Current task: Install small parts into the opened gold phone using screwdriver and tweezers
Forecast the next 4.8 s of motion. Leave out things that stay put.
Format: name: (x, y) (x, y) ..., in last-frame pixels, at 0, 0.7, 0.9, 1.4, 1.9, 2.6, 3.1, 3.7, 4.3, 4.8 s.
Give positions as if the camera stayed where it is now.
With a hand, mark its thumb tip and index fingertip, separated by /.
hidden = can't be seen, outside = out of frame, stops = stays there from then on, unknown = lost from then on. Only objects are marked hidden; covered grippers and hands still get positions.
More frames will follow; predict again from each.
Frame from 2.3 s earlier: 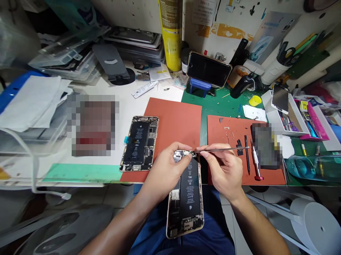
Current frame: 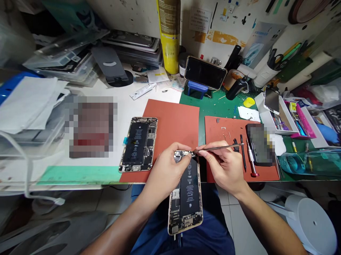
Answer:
metal tweezers: (220, 148) (219, 144) (219, 145) (219, 150) (221, 152) (222, 152) (223, 154) (224, 154) (236, 153) (211, 161)
right hand: (203, 151)/(199, 151) (203, 148)/(201, 149) (202, 149)/(198, 150) (204, 152)/(198, 152) (206, 153)/(202, 151) (206, 153)/(202, 152) (206, 155)/(202, 152) (208, 155)/(205, 151) (225, 154)/(215, 157) (198, 159)/(197, 167)

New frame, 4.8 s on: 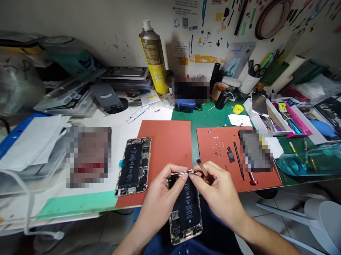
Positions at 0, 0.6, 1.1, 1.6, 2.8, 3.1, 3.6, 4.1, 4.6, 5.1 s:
metal tweezers: (205, 174) (206, 172) (206, 172) (205, 168) (209, 173) (209, 173) (209, 173) (209, 173) (208, 173) (203, 166)
right hand: (191, 174)/(192, 182) (190, 171)/(192, 181) (190, 171)/(190, 178) (188, 170)/(188, 175) (191, 173)/(188, 174) (190, 172)/(188, 175) (190, 173)/(188, 171) (190, 174)/(188, 173) (190, 171)/(190, 178) (188, 168)/(189, 174)

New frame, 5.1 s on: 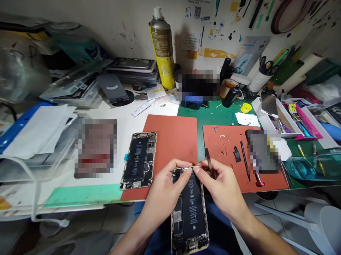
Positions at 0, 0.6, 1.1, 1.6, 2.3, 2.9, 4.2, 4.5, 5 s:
opened gold phone: (189, 208) (187, 215) (187, 216) (186, 215) (188, 211) (189, 208) (188, 206) stops
metal tweezers: (210, 164) (209, 159) (208, 157) (209, 158) (211, 160) (211, 164) (211, 170) stops
right hand: (194, 166)/(195, 172) (192, 167)/(196, 172) (192, 168)/(197, 172) (192, 169)/(197, 172) (194, 167)/(197, 173) (196, 167)/(196, 171) (195, 168)/(194, 173) (195, 170)/(196, 178) (195, 171)/(197, 180)

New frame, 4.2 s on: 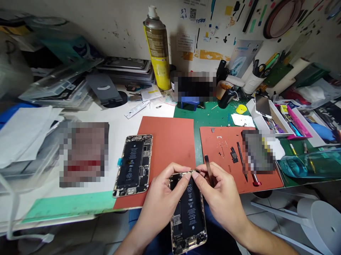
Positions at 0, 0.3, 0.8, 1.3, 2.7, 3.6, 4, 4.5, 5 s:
opened gold phone: (187, 210) (187, 211) (188, 211) (189, 210) (188, 210) (187, 213) (188, 214) (187, 216) (186, 218)
metal tweezers: (209, 172) (211, 173) (212, 172) (213, 171) (213, 172) (228, 180) (227, 181) (226, 181) (223, 180)
right hand: (193, 171)/(192, 176) (193, 173)/(194, 181) (193, 174)/(196, 183) (192, 174)/(195, 181) (193, 174)/(193, 178) (210, 179)/(207, 172) (208, 180)/(205, 173) (207, 180)/(203, 174) (207, 179)/(203, 174)

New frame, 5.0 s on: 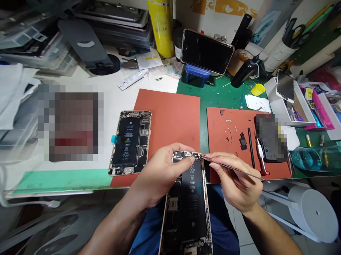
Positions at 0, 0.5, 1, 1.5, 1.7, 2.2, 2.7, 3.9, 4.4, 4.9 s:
opened gold phone: (186, 203) (187, 202) (186, 195) (187, 193) (187, 193) (188, 192) (188, 192) (186, 195) (191, 200) (192, 215)
metal tweezers: (232, 168) (232, 170) (236, 174) (235, 172) (235, 171) (236, 171) (236, 169) (261, 182) (248, 203) (238, 220)
left hand: (201, 156)/(197, 155) (201, 157)/(197, 156) (198, 158)/(195, 158) (197, 158)/(196, 158) (197, 158)/(196, 158) (197, 156)/(196, 157) (198, 156)/(196, 158) (200, 153)/(193, 153) (200, 157)/(195, 153) (174, 177)/(183, 170)
right hand: (212, 165)/(209, 160) (212, 167)/(210, 162) (216, 169)/(213, 165) (216, 168)/(213, 162) (216, 167)/(213, 162) (216, 166)/(215, 160) (217, 165)/(215, 160) (253, 183)/(240, 192) unknown

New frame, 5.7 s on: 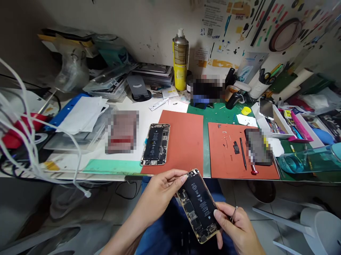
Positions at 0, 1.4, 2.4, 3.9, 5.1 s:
opened gold phone: (198, 205) (198, 209) (199, 210) (190, 170) (188, 148)
metal tweezers: (232, 218) (233, 219) (234, 221) (258, 177) (217, 142)
left hand: (190, 175)/(194, 176) (193, 178)/(195, 173) (191, 178)/(196, 174) (185, 163)/(180, 152) (186, 167)/(180, 150)
right hand: (213, 210)/(202, 217) (213, 214)/(201, 220) (214, 214)/(202, 218) (241, 170)/(231, 174) (217, 165)/(208, 153)

